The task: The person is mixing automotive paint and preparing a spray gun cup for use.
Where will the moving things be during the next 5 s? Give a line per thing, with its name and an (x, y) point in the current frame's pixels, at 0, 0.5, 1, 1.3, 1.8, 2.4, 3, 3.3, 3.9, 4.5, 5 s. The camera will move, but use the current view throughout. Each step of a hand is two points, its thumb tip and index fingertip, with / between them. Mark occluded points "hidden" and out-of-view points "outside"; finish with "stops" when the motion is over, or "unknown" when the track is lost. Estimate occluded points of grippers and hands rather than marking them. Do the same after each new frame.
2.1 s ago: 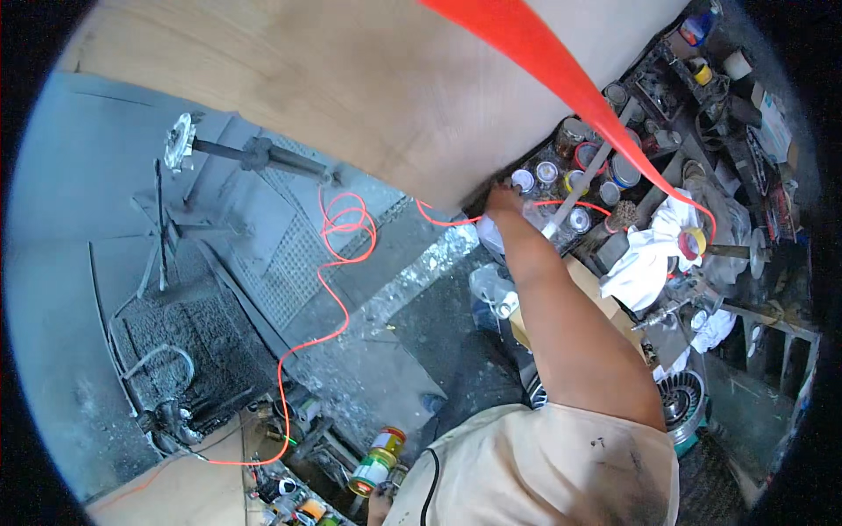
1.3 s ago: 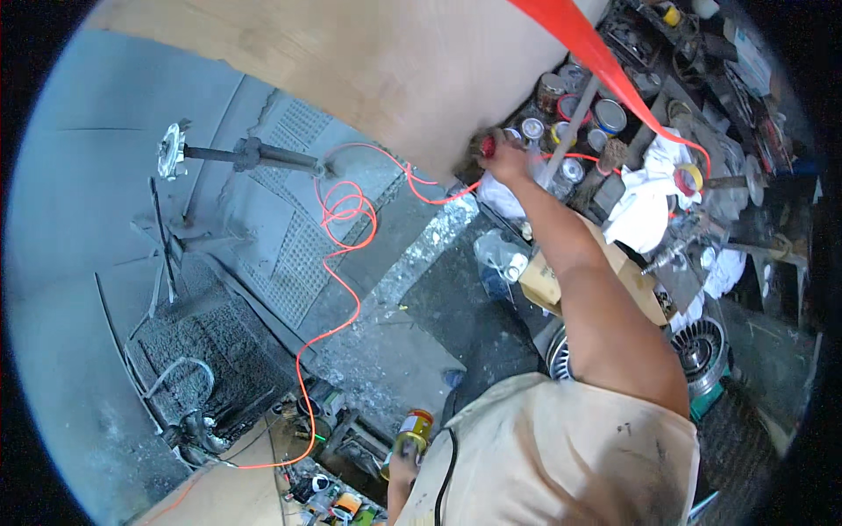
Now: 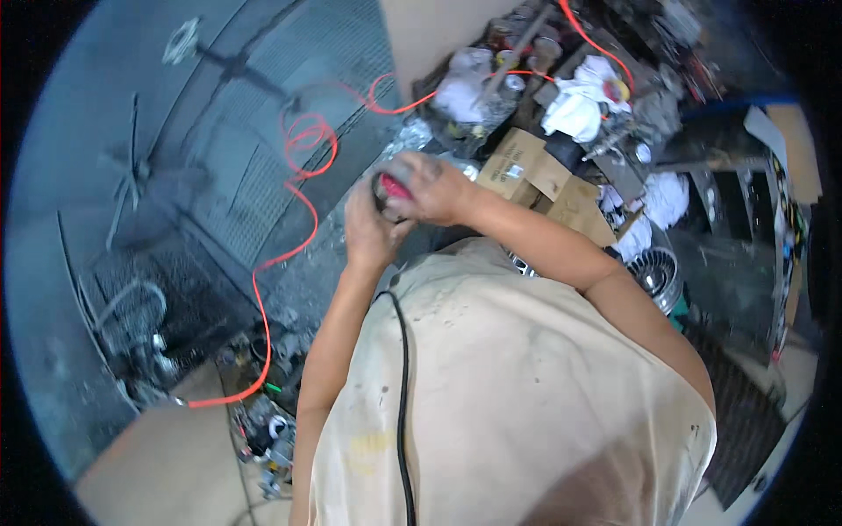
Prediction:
glass jar of dark paint: (391, 195) (370, 232) (280, 280) (284, 283) (279, 349) (327, 446) (366, 474) (369, 475) (361, 469) (331, 453) (322, 450)
red jar lid: (393, 187) (357, 195) (381, 177) (377, 172) (339, 207) (301, 378) (271, 383) (296, 407) (306, 435) (277, 429) (295, 442)
small white-capped bottle: hidden hidden hidden hidden hidden hidden (291, 443) (291, 443) (291, 443) (291, 443) (267, 437)
left hand: (411, 220)/(379, 176) (400, 239)/(347, 214) (348, 247)/(274, 254) (330, 258)/(263, 273) (303, 319)/(261, 359) (335, 416)/(314, 446) (370, 445)/(364, 470) (375, 449)/(369, 473) (371, 447)/(358, 464) (332, 429)/(343, 449) (323, 426)/(335, 446)
right hand: (392, 207)/(381, 174) (363, 172)/(345, 177) (395, 130)/(360, 160) (385, 129)/(356, 159) (331, 170)/(323, 199) (278, 356)/(293, 360) (256, 375)/(273, 376) (282, 400)/(296, 396) (296, 426)/(302, 428) (298, 428)/(287, 427) (273, 427)/(264, 423)

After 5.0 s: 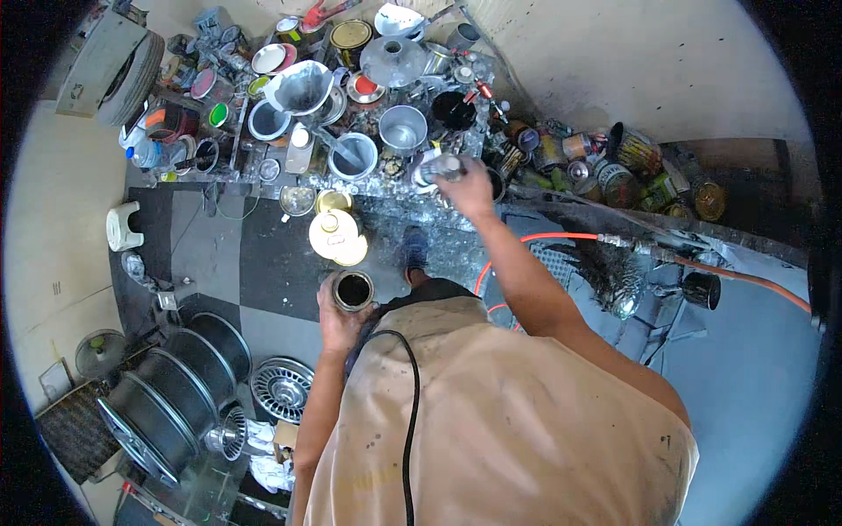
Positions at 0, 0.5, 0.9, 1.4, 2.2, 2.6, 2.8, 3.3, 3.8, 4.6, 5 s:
glass jar of dark paint: (353, 291) (363, 303) (369, 274) (391, 191) (394, 181) stops
small white-capped bottle: (443, 167) (506, 69) (487, 55) (478, 53) stops
small white-capped bottle: hidden hidden hidden (484, 205) (466, 190) (459, 190) stops
black paint cup: (453, 110) (453, 110) (453, 110) (453, 110) (453, 110) (453, 110) (456, 100) (440, 166) (414, 183) (402, 190) (411, 190)
left hand: (372, 310)/(337, 276) (379, 323)/(344, 291) (385, 299)/(359, 268) (411, 203)/(380, 186) (351, 323)/(339, 314) (358, 360)/(349, 354) (351, 352)/(343, 344) (357, 366)/(351, 362) (363, 366)/(358, 363) (373, 367)/(368, 365) (366, 371)/(360, 370)
right hand: (438, 179)/(456, 162) (495, 76)/(513, 79) (478, 65)/(493, 72) (494, 196)/(489, 198) (465, 199)/(480, 188) (445, 145)/(467, 101) (445, 125)/(472, 85) (450, 179)/(444, 124) (436, 195)/(414, 142) (439, 195)/(413, 140) (442, 204)/(432, 145)

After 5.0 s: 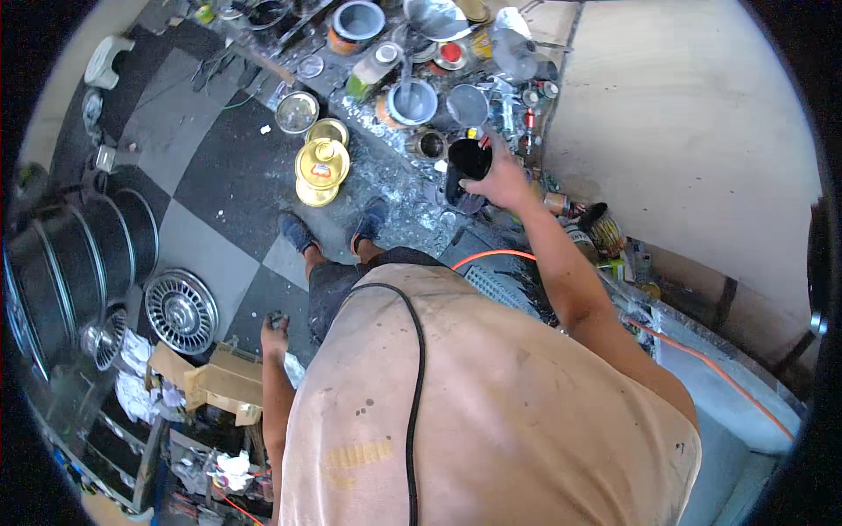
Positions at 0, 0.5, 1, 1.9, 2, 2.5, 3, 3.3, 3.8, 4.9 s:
black paint cup: (468, 159) (519, 127) (515, 117) (522, 111) stops
yellow-labelled paint jar: hidden hidden hidden outside outside outside outside outside outside (382, 118)
white jar lid with yellow-stained underside: hidden hidden hidden outside outside outside outside outside outside (386, 101)
left hand: (284, 320)/(277, 317) (278, 313)/(272, 310) (277, 325)/(270, 318) (270, 313)/(264, 302) (263, 300)/(257, 288) (239, 133)/(240, 123) (333, 27)/(349, 18) outside outside (363, 141)/(391, 89)
right hand: (468, 187)/(488, 135) (502, 142)/(545, 126) (496, 130)/(537, 116) (465, 175)/(473, 173) (437, 192)/(444, 186) (388, 220)/(396, 220) (342, 273)/(345, 272) (306, 321)/(304, 319) (289, 353)/(283, 348) (362, 195)/(404, 167)

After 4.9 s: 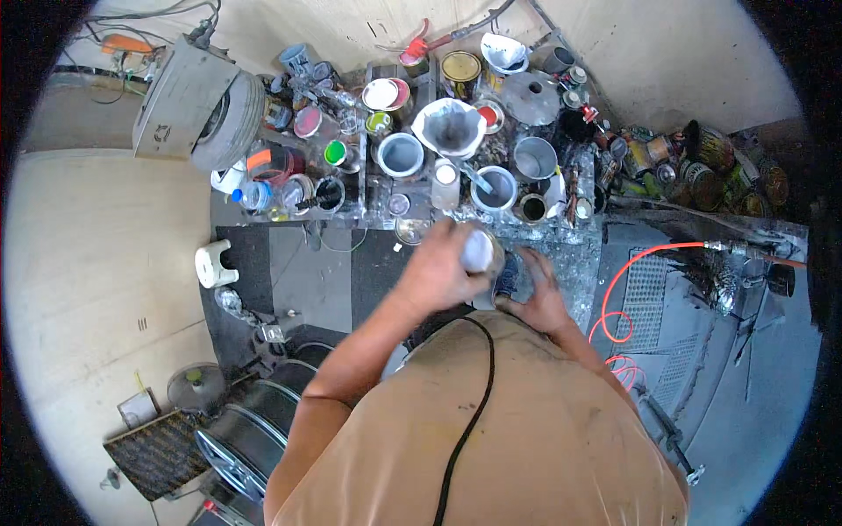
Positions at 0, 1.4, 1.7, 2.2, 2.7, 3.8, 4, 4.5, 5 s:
yellow-labelled paint jar: (482, 256) (545, 308) (545, 304) (539, 307) (550, 257) (553, 198) (553, 198) (551, 199) (557, 212)
white jar lid with yellow-stained underside: (475, 251) (538, 310) (539, 310) (488, 303) (446, 297) (429, 319) (432, 319) (437, 313) (435, 303)
left hand: (481, 273)/(471, 220) (537, 312)/(545, 278) (538, 316)/(549, 285) (528, 305)/(539, 286) (424, 285)/(443, 280) (411, 311)/(429, 303) (416, 310)/(433, 303) (421, 305)/(439, 299) (446, 295)/(440, 277)
right hand: (505, 293)/(522, 255) (537, 324)/(531, 294) (533, 321)/(524, 299) (537, 324)/(527, 294) (555, 280)/(548, 234) (561, 215)/(558, 179) (560, 215)/(557, 178) (557, 213)/(552, 179) (553, 224)/(561, 193)

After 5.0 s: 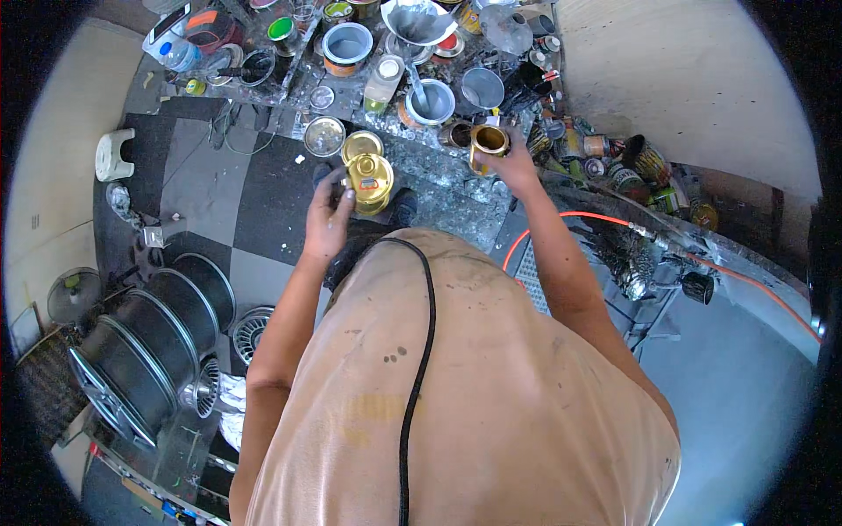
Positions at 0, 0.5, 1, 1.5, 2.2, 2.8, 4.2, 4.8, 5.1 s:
yellow-labelled paint jar: (488, 146) (473, 160) (425, 158) (363, 111) (305, 6) (308, 9) (297, 9) stops
white jar lid with yellow-stained underside: (337, 196) (468, 150) (422, 153) (347, 101) (304, 1) (307, 4) (294, 5) stops
flat metal stirring stick: (233, 72) (233, 72) (233, 72) (233, 72) (233, 72) (233, 72) (233, 72) (214, 66) (245, 78)
left hand: (348, 194)/(346, 174) (460, 171)/(480, 133) (412, 178)/(434, 139) (346, 132)/(370, 83) (304, 16)/outside (305, 17)/outside (249, 100)/(250, 102) (217, 72)/(218, 70) (231, 76)/(245, 61)
right hand: (479, 157)/(496, 133) (450, 178)/(475, 142) (411, 180)/(429, 132) (360, 143)/(380, 94) (392, 244)/(418, 227) (388, 252)/(411, 238) (367, 183)/(378, 164) (359, 183)/(373, 165) (335, 162)/(345, 140)

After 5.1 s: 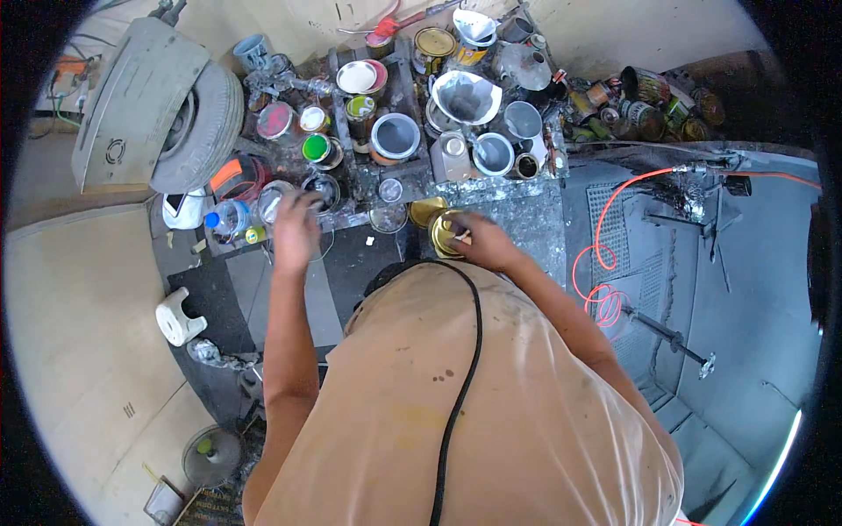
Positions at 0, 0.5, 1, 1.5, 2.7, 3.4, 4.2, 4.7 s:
glass jar of dark paint: (526, 166) (526, 166) (526, 166) (525, 167) (559, 204) (560, 306) (615, 368) (608, 370)
flat metal stirring stick: (326, 211) (445, 219) (554, 174) (540, 153) (575, 177) (596, 281) (643, 353) (637, 351)
left hand: (314, 215)/(320, 197) (445, 238)/(453, 218) (466, 248)/(471, 229) (531, 184)/(503, 166) (543, 221)/(531, 184) (529, 307)/(541, 264) (579, 356)/(607, 331) (575, 356)/(597, 331)
right hand: (454, 245)/(449, 222) (449, 233)/(444, 213) (569, 181)/(570, 181) (540, 162)/(540, 162) (585, 196)/(578, 187) (599, 300)/(603, 302) (638, 372)/(636, 364) (629, 372)/(629, 364)

